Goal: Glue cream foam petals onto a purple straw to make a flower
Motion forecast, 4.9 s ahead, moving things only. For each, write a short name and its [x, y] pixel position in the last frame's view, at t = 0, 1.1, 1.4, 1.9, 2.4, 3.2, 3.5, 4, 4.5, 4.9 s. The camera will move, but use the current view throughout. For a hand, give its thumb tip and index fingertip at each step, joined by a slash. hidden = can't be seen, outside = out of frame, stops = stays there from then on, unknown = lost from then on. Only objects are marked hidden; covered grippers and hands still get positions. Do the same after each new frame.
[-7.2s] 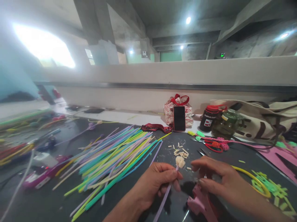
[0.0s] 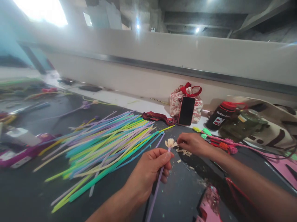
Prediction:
purple stem with cream flower head: [170, 144] [174, 148] [183, 160] [184, 164] [184, 166] [185, 165] [185, 164] [183, 159] [193, 177] [199, 186]
small cream foam petal: hidden [179, 164] [182, 166] [186, 170] [187, 171] [187, 169] [187, 166] hidden hidden hidden
left hand: [173, 154]/[171, 159] [178, 160]/[173, 166] [184, 170]/[180, 176] [187, 176]/[182, 182] [188, 179]/[181, 183] [186, 177]/[181, 182] [184, 175]/[181, 179] [187, 171]/[179, 178] [193, 186]/[184, 190] [192, 189]/[187, 196]
right hand: [182, 145]/[180, 147] [183, 165]/[184, 168] [196, 164]/[197, 172] [192, 168]/[190, 174] [192, 168]/[191, 174] [194, 165]/[192, 169] [196, 166]/[193, 165] [191, 176]/[188, 157] [195, 196]/[186, 164] [206, 203]/[194, 176]

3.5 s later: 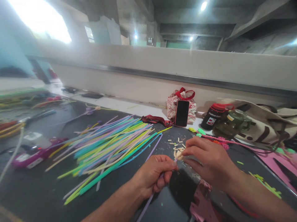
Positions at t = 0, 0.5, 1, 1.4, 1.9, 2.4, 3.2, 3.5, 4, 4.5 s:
purple stem with cream flower head: [178, 156] [176, 152] [183, 165] [188, 171] [184, 160] [193, 178] [193, 178] [193, 178] [192, 176] [186, 165]
left hand: [178, 165]/[175, 170] [178, 160]/[173, 168] [183, 170]/[177, 177] [183, 174]/[180, 182] [180, 167]/[180, 172] [188, 183]/[186, 190] [188, 183]/[185, 188] [189, 183]/[186, 190] [187, 183]/[184, 187] [184, 173]/[180, 179]
right hand: [187, 157]/[184, 157] [182, 165]/[181, 151] [185, 179]/[178, 154] [194, 184]/[183, 162] [197, 174]/[196, 161] [204, 197]/[183, 173] [203, 197]/[182, 169] [200, 193]/[184, 176] [195, 185]/[187, 179] [200, 184]/[189, 157]

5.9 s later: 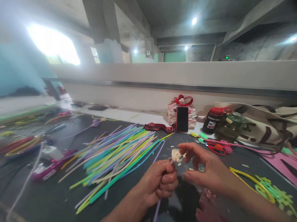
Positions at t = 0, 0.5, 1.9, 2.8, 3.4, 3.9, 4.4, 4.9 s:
purple stem with cream flower head: [176, 157] [180, 161] [187, 170] [192, 177] [189, 170] [188, 170] [181, 160] [186, 160]
left hand: [175, 168]/[168, 172] [177, 174]/[167, 177] [180, 171]/[179, 178] [186, 178]/[185, 185] [184, 173]/[183, 180] [184, 172]/[182, 180] [178, 167]/[174, 169] [185, 169]/[179, 169]
right hand: [188, 173]/[179, 150] [185, 174]/[172, 154] [200, 179]/[193, 165] [197, 176]/[192, 171] [195, 181]/[186, 164] [194, 177]/[185, 162] [208, 179]/[203, 166] [203, 183]/[196, 171]

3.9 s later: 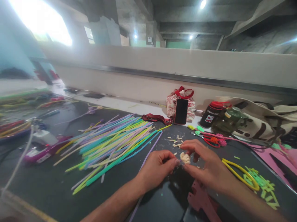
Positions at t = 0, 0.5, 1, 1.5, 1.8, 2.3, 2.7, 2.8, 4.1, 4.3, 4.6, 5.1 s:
purple stem with cream flower head: [184, 159] [178, 150] [183, 149] [184, 152] [184, 153] [184, 153] [183, 153] [184, 153] [183, 159] [188, 164] [188, 166] [170, 144]
left hand: [180, 161]/[177, 168] [175, 156]/[170, 157] [182, 158]/[176, 158] [183, 160]/[176, 162] [185, 162]/[177, 164] [184, 160]/[178, 163] [184, 161]/[179, 163] [184, 160]/[178, 163] [184, 167]/[182, 172] [186, 172]/[183, 179] [184, 175]/[184, 183] [174, 152]/[173, 153]
right hand: [189, 166]/[181, 151] [202, 168]/[199, 156] [198, 171]/[191, 160] [194, 159]/[192, 159] [192, 159]/[191, 161] [191, 156]/[190, 161] [190, 155]/[190, 161] [190, 156]/[190, 162] [189, 169]/[184, 152] [191, 177]/[182, 153] [199, 185]/[181, 157] [184, 169]/[181, 170]

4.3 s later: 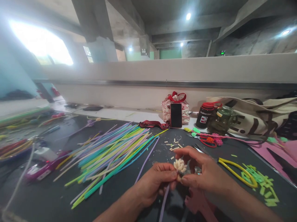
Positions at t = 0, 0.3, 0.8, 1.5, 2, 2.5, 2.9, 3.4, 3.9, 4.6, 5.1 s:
purple stem with cream flower head: [180, 166] [180, 168] [163, 148] [161, 144] [138, 138] [174, 180] [176, 157] [169, 151] stops
left hand: [178, 174]/[177, 182] [177, 177]/[178, 186] [166, 156]/[166, 157] [163, 155]/[160, 158] [141, 152]/[139, 155] [166, 198]/[163, 195] [175, 170]/[172, 171] [170, 157]/[168, 163] stops
right hand: [183, 178]/[173, 155] [191, 186]/[173, 160] [177, 171]/[175, 173] [156, 176]/[161, 189] unknown

